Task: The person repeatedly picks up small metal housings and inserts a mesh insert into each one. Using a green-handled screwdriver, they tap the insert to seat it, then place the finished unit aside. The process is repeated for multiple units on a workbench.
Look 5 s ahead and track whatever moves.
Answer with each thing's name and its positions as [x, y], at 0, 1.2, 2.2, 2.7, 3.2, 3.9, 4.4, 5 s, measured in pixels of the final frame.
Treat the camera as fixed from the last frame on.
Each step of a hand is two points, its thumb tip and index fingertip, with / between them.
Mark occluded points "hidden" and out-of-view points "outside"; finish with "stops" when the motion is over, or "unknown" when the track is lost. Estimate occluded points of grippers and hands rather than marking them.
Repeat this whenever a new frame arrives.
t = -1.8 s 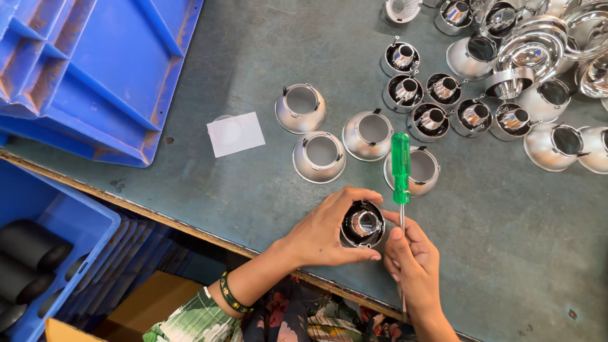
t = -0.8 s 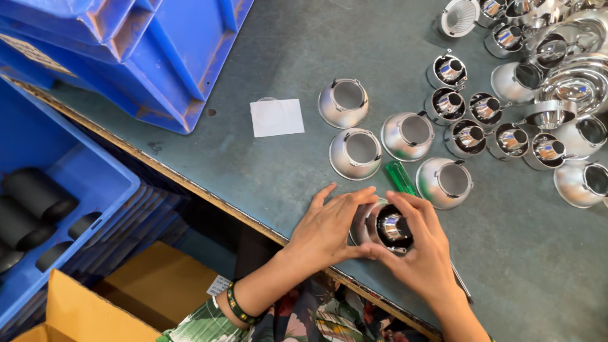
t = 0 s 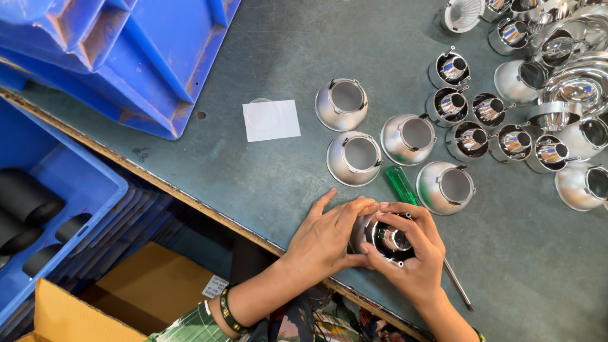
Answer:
silver cone-shaped housing: [371, 237] [384, 228] [389, 225] [391, 228] [388, 227] stops
chrome mesh insert: [394, 238] [424, 222] [400, 224] [389, 221] [386, 222] stops
left hand: [368, 264]/[367, 201] [382, 261]/[376, 198] [392, 270]/[404, 178] [404, 255]/[408, 198] [399, 256]/[403, 193] [400, 261]/[406, 194] [397, 271]/[405, 191] [401, 261]/[405, 192]
right hand: [365, 243]/[380, 216] [409, 233]/[436, 184] [369, 267]/[442, 207] [367, 249]/[422, 205] [367, 250]/[416, 205] [372, 253]/[421, 206] [363, 252]/[423, 204] [365, 252]/[425, 204]

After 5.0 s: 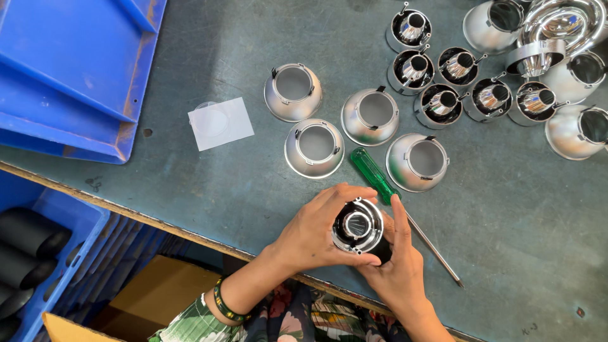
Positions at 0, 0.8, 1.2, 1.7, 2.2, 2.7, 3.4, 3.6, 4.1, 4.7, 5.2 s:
silver cone-shaped housing: [359, 229] [364, 229] [362, 230] [362, 231] [359, 242] [350, 234] [337, 207] [341, 210] [348, 209] [353, 215] [347, 206]
chrome mesh insert: [357, 225] [362, 226] [362, 225] [363, 228] [361, 238] [352, 230] [351, 202] [356, 201] [371, 206] [371, 214] [388, 194]
left hand: [376, 262]/[371, 191] [380, 260]/[372, 192] [377, 259]/[372, 194] [376, 259]/[370, 197] [372, 264]/[367, 203] [362, 257]/[360, 202] [335, 241]/[339, 172] [340, 241]/[339, 171] [356, 241]/[344, 170] [359, 236]/[346, 175] [361, 242]/[344, 173]
right hand: [348, 252]/[399, 197] [356, 251]/[399, 199] [357, 250]/[386, 204] [356, 253]/[387, 205] [360, 261]/[385, 209] [353, 253]/[372, 206] [338, 236]/[370, 180] [354, 237]/[381, 173] [346, 213]/[353, 183] [343, 218]/[348, 190] [381, 194]/[382, 164]

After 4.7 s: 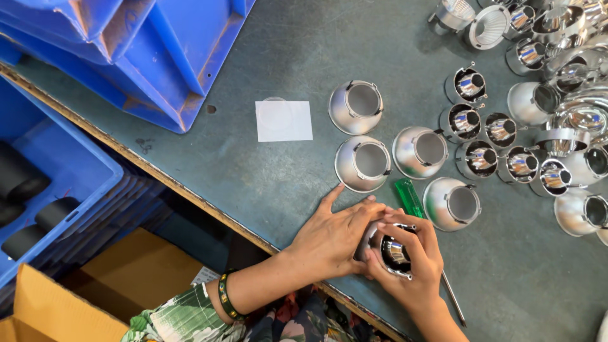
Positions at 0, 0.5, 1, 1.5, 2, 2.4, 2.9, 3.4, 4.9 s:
silver cone-shaped housing: [374, 245] [377, 237] [378, 243] [377, 248] [374, 252] [380, 255] [381, 251] [370, 242] [367, 229]
chrome mesh insert: [399, 250] [417, 236] [415, 244] [409, 251] [409, 253] [410, 255] [412, 255] [407, 257] [398, 233]
left hand: [373, 266]/[379, 206] [383, 273]/[382, 205] [391, 273]/[375, 206] [385, 267]/[382, 201] [378, 260]/[390, 204] [385, 263]/[395, 207] [385, 258]/[391, 210] [376, 226]/[397, 211] [364, 192]/[399, 206]
right hand: [368, 247]/[383, 223] [414, 234]/[415, 206] [456, 240]/[421, 210] [452, 253]/[420, 221] [448, 247]/[409, 223] [446, 249]/[414, 225] [427, 244]/[413, 228] [364, 283]/[423, 232] [370, 257]/[404, 216]

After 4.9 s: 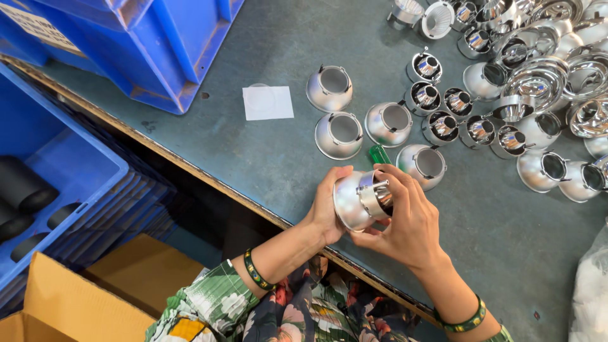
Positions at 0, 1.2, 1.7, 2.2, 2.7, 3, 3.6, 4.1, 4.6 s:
green-handled screwdriver: [384, 161] [384, 161] [463, 230] [412, 217] [421, 202] [448, 224] [454, 193] [418, 201] [487, 228]
chrome mesh insert: [378, 195] [364, 194] [363, 194] [366, 194] [363, 194] [364, 201] stops
left hand: [347, 167]/[381, 178] [368, 228]/[375, 165] [368, 227]/[363, 158] [373, 226]/[363, 162] [368, 226]/[360, 167] [354, 236]/[374, 176] [365, 231]/[360, 174] [360, 227]/[358, 174] [360, 229]/[356, 177]
right hand: [357, 223]/[380, 175] [401, 232]/[420, 221] [449, 277]/[446, 267] [422, 274]/[420, 255] [419, 275]/[420, 256] [433, 282]/[429, 266] [431, 272]/[430, 253] [407, 252]/[408, 236] [430, 260]/[430, 243]

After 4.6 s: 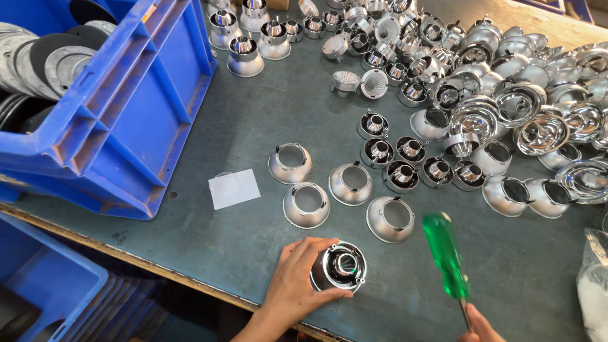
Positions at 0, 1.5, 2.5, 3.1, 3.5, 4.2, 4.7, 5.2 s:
green-handled screwdriver: [459, 291] outside [425, 296] [423, 292] [407, 285] [430, 288] [428, 312] outside
silver cone-shaped housing: [335, 269] [341, 274] [362, 280] [361, 280] [358, 280] [357, 277] [356, 261] [364, 271]
chrome mesh insert: [345, 264] [348, 265] [369, 276] [368, 278] [366, 277] [364, 273] [360, 253] [367, 267]
left hand: [350, 298]/[334, 242] [333, 291]/[360, 243] [375, 310]/[357, 251] [371, 313]/[354, 254] [368, 313]/[351, 252] [356, 312]/[361, 241] [374, 293]/[351, 228] [378, 303]/[360, 242]
right hand: [436, 309]/[432, 290] outside/[445, 319] outside/[466, 330] outside/[456, 335] outside/[436, 321] outside/[451, 322] outside outside

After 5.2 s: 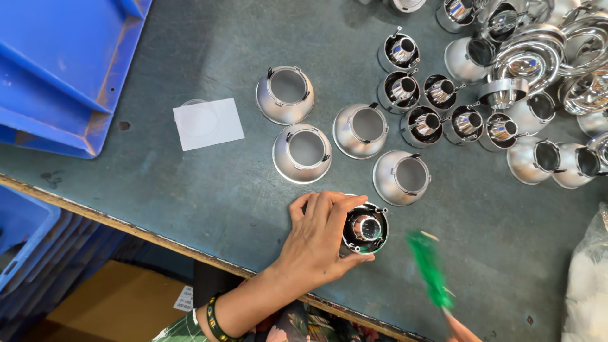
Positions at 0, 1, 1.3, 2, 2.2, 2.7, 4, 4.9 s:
green-handled screwdriver: [441, 298] hidden hidden [441, 192] [442, 194] [468, 203] [438, 208] [439, 201]
silver cone-shaped housing: [362, 231] [361, 216] [359, 216] [241, 20] outside outside stops
chrome mesh insert: [366, 228] [366, 215] [361, 209] outside outside outside stops
silver cone-shaped housing: [285, 94] [285, 94] [285, 94] [285, 94] [285, 94] [285, 94] [285, 94] [284, 78]
left hand: [370, 261]/[362, 198] [371, 246]/[360, 188] [371, 244]/[356, 185] [260, 12]/outside outside [297, 26]/outside [305, 91]/[283, 31] [298, 63]/[277, 41]

